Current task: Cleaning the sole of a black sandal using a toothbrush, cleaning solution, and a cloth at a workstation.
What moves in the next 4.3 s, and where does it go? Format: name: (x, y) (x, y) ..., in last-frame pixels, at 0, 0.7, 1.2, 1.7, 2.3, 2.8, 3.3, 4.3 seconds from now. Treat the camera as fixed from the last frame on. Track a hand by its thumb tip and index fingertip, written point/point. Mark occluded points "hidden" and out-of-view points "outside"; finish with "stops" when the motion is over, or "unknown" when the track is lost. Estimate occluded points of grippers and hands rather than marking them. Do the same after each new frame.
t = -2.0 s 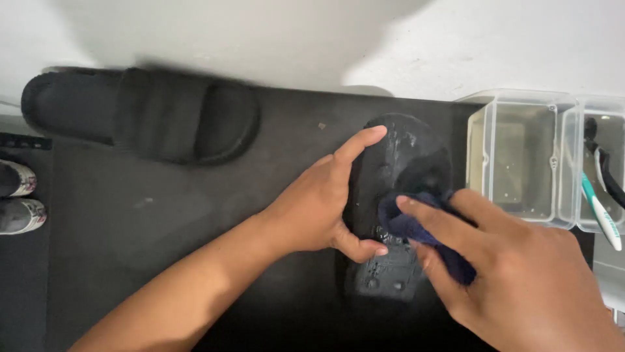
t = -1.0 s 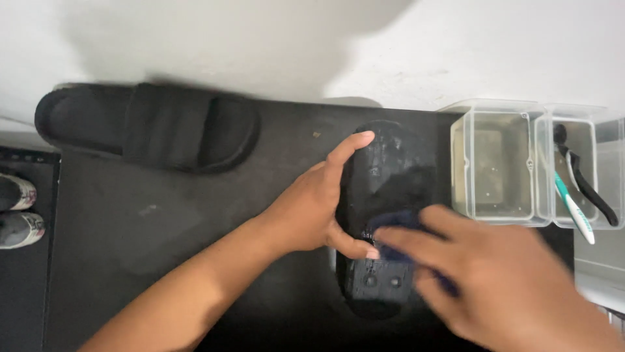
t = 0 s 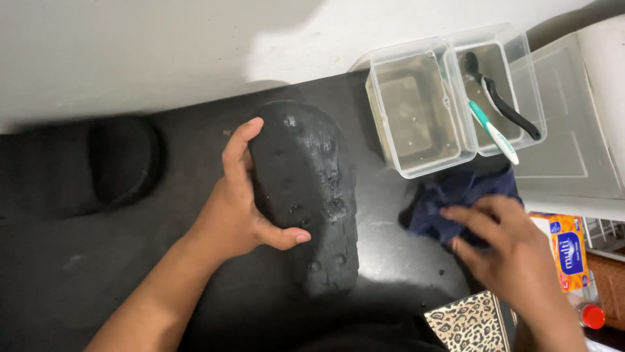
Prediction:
black slide sandal: (308, 198) (308, 200) (309, 198) (309, 199) (311, 198) (317, 194) (315, 189) (319, 189)
white and teal toothbrush: (489, 127) (488, 118) (521, 88) (523, 88) (530, 82) (531, 77) (532, 70) (454, 135)
left hand: (306, 238)/(254, 124) (308, 239)/(257, 122) (306, 237)/(262, 121) (306, 237)/(261, 123) (307, 235)/(262, 122) (311, 233)/(272, 125) (317, 241)/(272, 128) (320, 234)/(268, 130)
right hand: (452, 240)/(447, 212) (492, 125)/(508, 114) (537, 94)/(531, 89) (531, 90)/(542, 93) (553, 87)/(558, 91) unknown

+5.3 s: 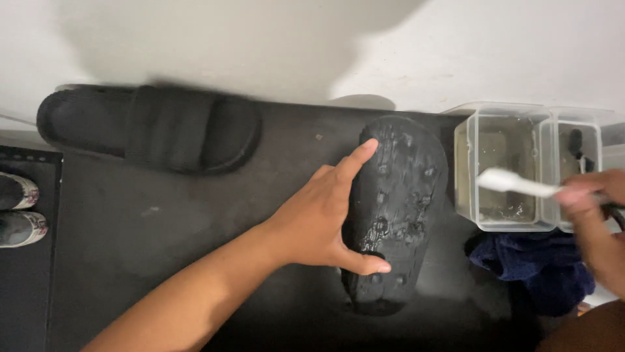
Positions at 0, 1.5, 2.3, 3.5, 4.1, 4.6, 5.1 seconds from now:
white and teal toothbrush: (552, 192) (433, 234) (429, 226) (426, 249) (436, 229) (481, 234) (463, 243)
left hand: (381, 272)/(367, 145) (388, 261)/(361, 144) (387, 259)/(359, 142) (387, 258)/(368, 142) (386, 257)/(364, 141) (387, 257)/(365, 143) (377, 279)/(362, 143)
right hand: (558, 192)/(556, 197) (452, 238)/(457, 247) (434, 235)/(446, 239) (425, 257)/(452, 264) (441, 237)/(459, 241) (484, 238)/(501, 252) (465, 250)/(491, 261)

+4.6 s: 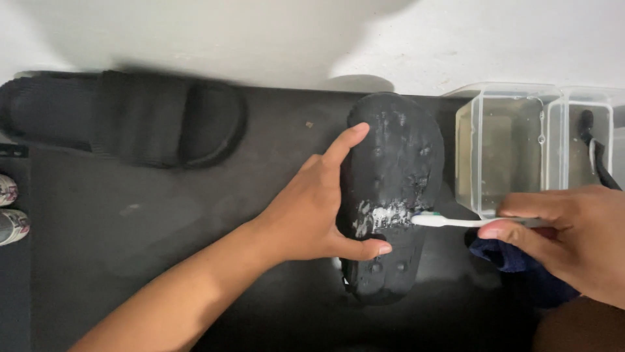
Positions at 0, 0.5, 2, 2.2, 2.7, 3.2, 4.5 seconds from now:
white and teal toothbrush: (482, 223) (463, 234) (461, 242) (471, 240) (422, 248) (441, 252) (453, 254)
left hand: (383, 252)/(359, 128) (372, 275)/(355, 128) (376, 272)/(353, 127) (373, 275)/(359, 128) stops
right hand: (485, 228)/(503, 242) (465, 241)/(492, 252) (461, 252)/(497, 255) (473, 248)/(512, 257) (425, 260)/(466, 265) (444, 261)/(476, 267) (452, 264)/(472, 264)

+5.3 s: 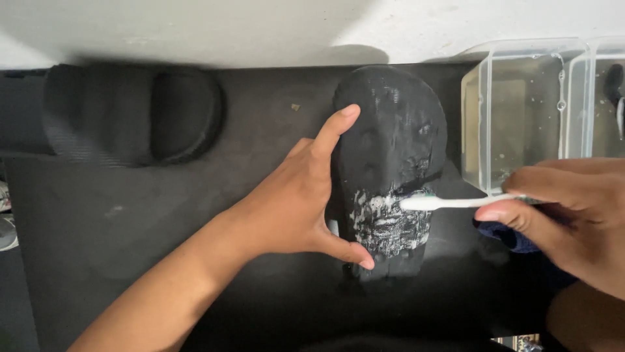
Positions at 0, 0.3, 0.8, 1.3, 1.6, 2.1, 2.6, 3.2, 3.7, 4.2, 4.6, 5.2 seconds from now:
white and teal toothbrush: (478, 202) (432, 200) (441, 196) (459, 200) (455, 208) (492, 211) (492, 194) (427, 220) (496, 218) (461, 229) (469, 241) (472, 237)
right hand: (480, 215)/(512, 211) (432, 213)/(466, 216) (439, 211)/(470, 215) (450, 221)/(479, 213) (452, 223)/(487, 233) (511, 215)/(505, 208) (508, 202)/(504, 191) (444, 230)/(445, 226) (499, 226)/(497, 226) (471, 239)/(465, 234) (470, 244)/(486, 253) (478, 240)/(490, 246)

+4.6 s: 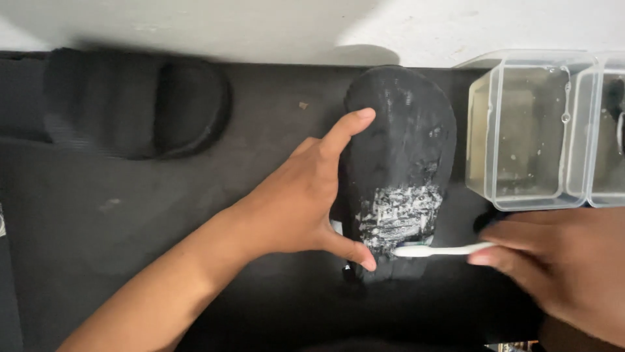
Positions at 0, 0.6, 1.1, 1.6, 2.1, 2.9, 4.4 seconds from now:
black slide sandal: (395, 174) (394, 174) (394, 180) (386, 180) (376, 181) (393, 182) (390, 184)
white and teal toothbrush: (469, 249) (477, 247) (487, 244) (484, 244) (471, 258) (416, 220) (455, 217)
left hand: (370, 271)/(361, 116) (369, 271)/(355, 113) (370, 270)/(355, 114) (373, 248)/(345, 122) (362, 228)/(332, 122) (365, 264)/(356, 120) (370, 229)/(353, 127)
right hand: (470, 252)/(485, 261) (478, 248)/(489, 255) (496, 242)/(498, 246) (483, 248)/(493, 251) (474, 259)/(483, 259) (422, 236)/(441, 239) (462, 223)/(471, 222)

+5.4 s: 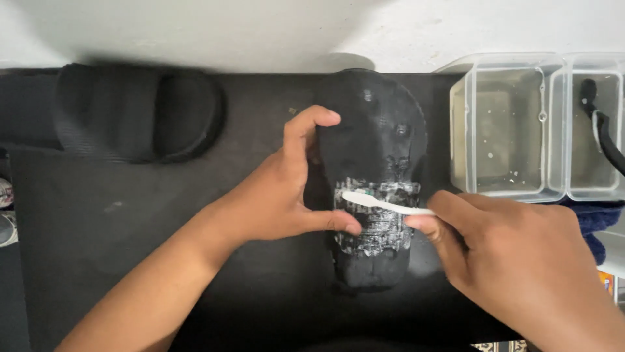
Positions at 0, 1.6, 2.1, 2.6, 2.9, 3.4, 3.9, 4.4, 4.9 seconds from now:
dark blue cloth: (591, 223) (591, 223) (591, 223) (591, 223) (542, 238) (491, 267) (425, 306) (376, 264) (417, 253)
white and teal toothbrush: (410, 210) (490, 232) outside (589, 171) stops
left hand: (356, 230)/(336, 121) (362, 216)/(344, 136) (364, 217)/(355, 117) (352, 272)/(324, 117) (358, 270)/(317, 108) (359, 269)/(323, 107) (358, 268)/(323, 106) (365, 259)/(334, 108) (359, 256)/(367, 141)
right hand: (422, 222)/(461, 240) (506, 248)/(500, 247) outside unknown

